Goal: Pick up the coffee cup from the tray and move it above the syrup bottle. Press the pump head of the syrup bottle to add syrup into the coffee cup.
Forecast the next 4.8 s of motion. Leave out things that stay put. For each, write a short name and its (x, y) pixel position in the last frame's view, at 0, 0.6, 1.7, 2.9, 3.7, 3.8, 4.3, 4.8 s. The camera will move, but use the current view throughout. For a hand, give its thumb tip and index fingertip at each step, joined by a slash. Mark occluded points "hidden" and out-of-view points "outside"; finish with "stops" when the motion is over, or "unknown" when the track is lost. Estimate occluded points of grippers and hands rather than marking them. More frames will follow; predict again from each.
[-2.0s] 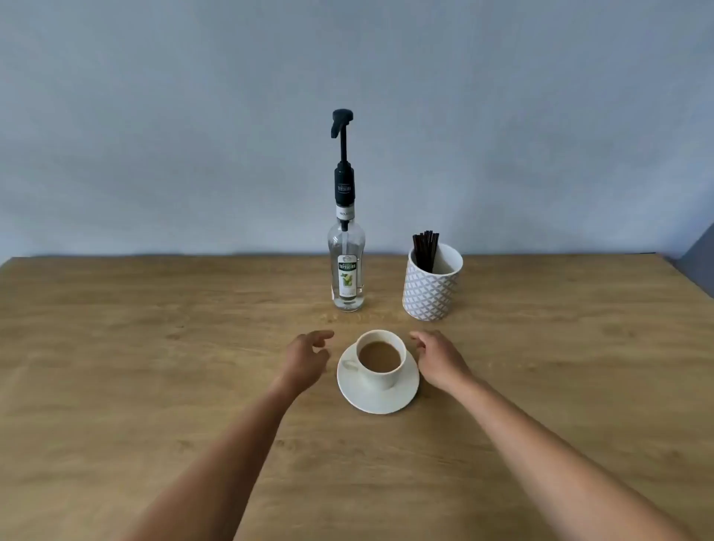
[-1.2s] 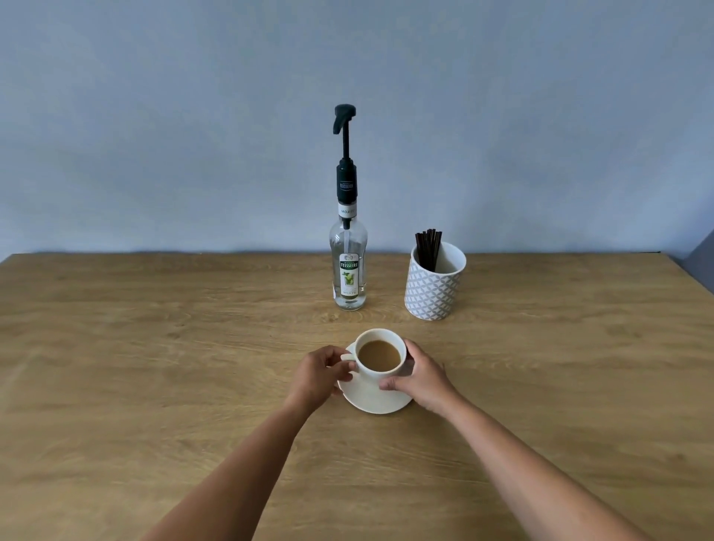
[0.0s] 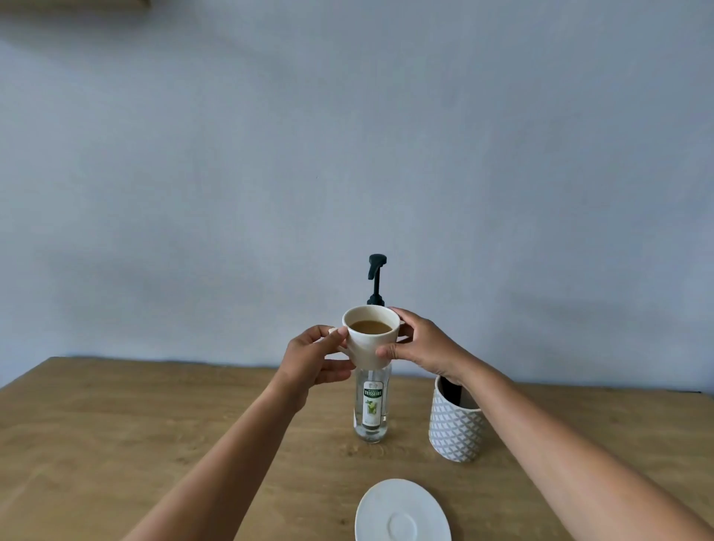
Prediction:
white coffee cup: (370, 336) (368, 323) (369, 312) stops
left hand: (347, 330)/(346, 340) (345, 315)/(343, 327) (345, 302)/(345, 314) stops
right hand: (375, 354)/(379, 312) (395, 227)/(400, 251) (354, 263)/(354, 268) (350, 265)/(356, 268) stops

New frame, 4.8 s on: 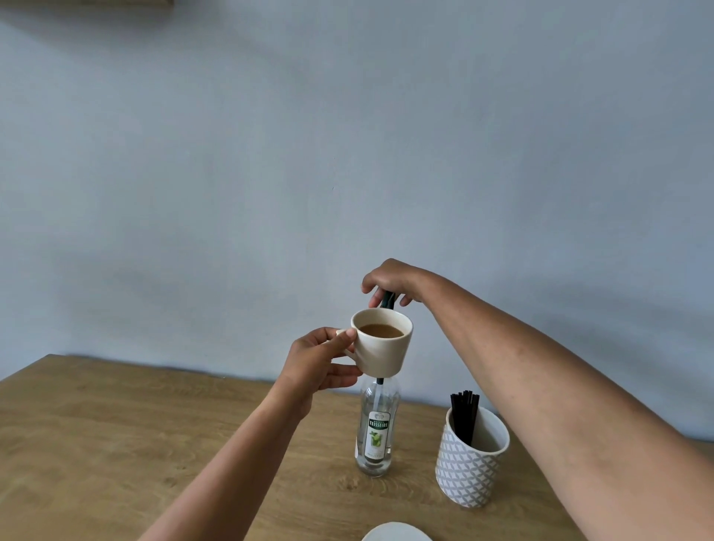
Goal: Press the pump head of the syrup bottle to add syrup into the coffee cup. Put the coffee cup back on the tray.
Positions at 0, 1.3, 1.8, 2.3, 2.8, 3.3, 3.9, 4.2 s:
white coffee cup: (380, 342) (379, 342) (376, 344) (378, 344) (387, 358) (414, 431) (414, 533) outside
left hand: (355, 330)/(354, 344) (353, 333)/(350, 346) (350, 333)/(349, 346) (354, 334)/(352, 347) (362, 350)/(359, 361) (387, 425)/(385, 431) (384, 530)/(382, 539) outside
right hand: (365, 290)/(368, 291) (357, 288)/(363, 293) (363, 287)/(366, 290) (361, 273)/(366, 282) (419, 292)/(411, 297) (438, 443)/(433, 408) outside/(422, 511) outside/(420, 522)

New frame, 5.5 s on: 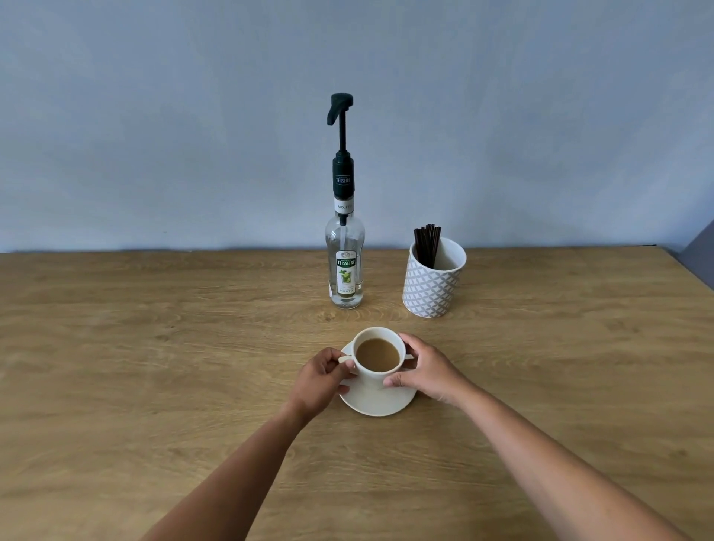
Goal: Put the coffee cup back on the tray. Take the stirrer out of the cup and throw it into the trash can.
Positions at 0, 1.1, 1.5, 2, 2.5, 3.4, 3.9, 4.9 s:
thin dark brown stirrer: hidden hidden hidden (433, 250) (437, 249) (404, 310) (389, 349) (398, 342)
right hand: (382, 388)/(388, 337) (439, 230)/(442, 232) (430, 231)/(435, 235) (431, 232)/(439, 240) (437, 234)/(446, 242) (426, 270)/(425, 273) (393, 345)/(392, 342) (403, 340)/(399, 336)

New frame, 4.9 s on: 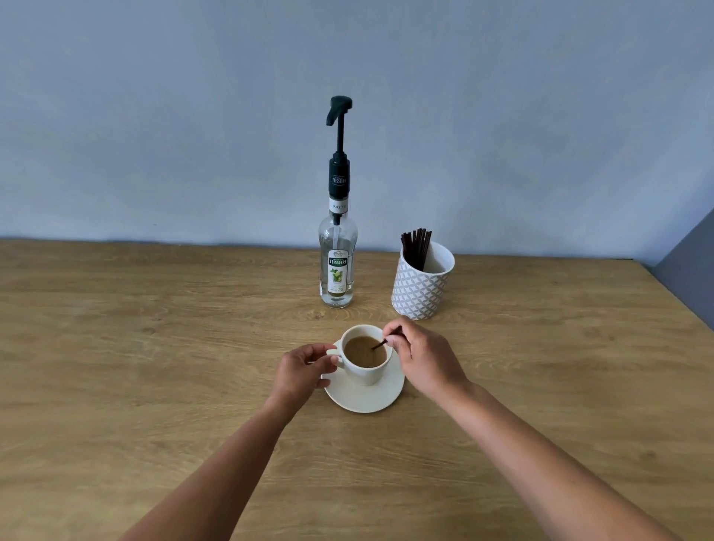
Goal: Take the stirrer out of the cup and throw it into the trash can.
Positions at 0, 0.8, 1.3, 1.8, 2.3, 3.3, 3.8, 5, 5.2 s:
thin dark brown stirrer: (386, 340) (386, 346) (383, 342) (383, 342) (379, 343) (375, 344) (374, 348) (374, 344) (386, 344)

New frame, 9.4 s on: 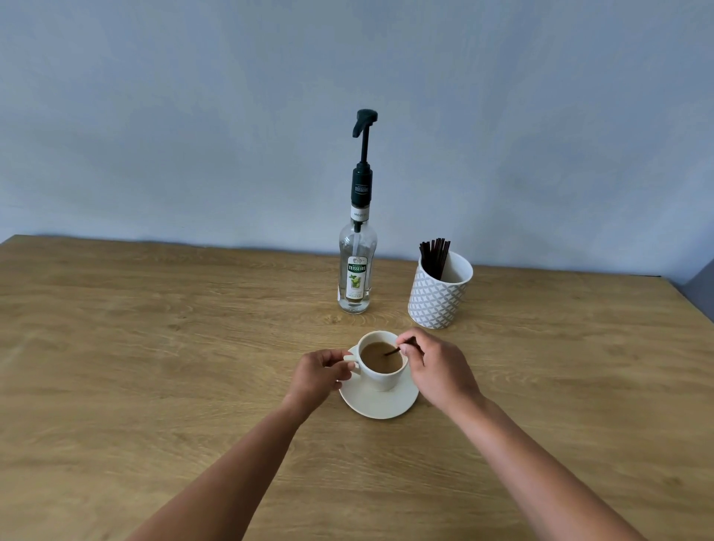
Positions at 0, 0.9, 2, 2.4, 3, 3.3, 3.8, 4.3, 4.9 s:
thin dark brown stirrer: (398, 348) (391, 353) (397, 351) (392, 353) (407, 352) (398, 356) (389, 352) (402, 352) (420, 355)
left hand: (354, 365)/(354, 361) (354, 365)/(353, 361) (324, 375)/(321, 361) (332, 389)/(321, 368) (329, 392)/(320, 369) (331, 395)/(321, 373) (331, 399)/(321, 373) (330, 403)/(321, 374) (328, 411)/(320, 381)
right hand: (405, 347)/(399, 343) (400, 349)/(393, 346) (402, 347)/(398, 344) (400, 348)/(396, 345) (414, 349)/(410, 347) (406, 351)/(401, 349) (396, 346)/(391, 344) (409, 348)/(404, 344) (435, 353)/(429, 350)

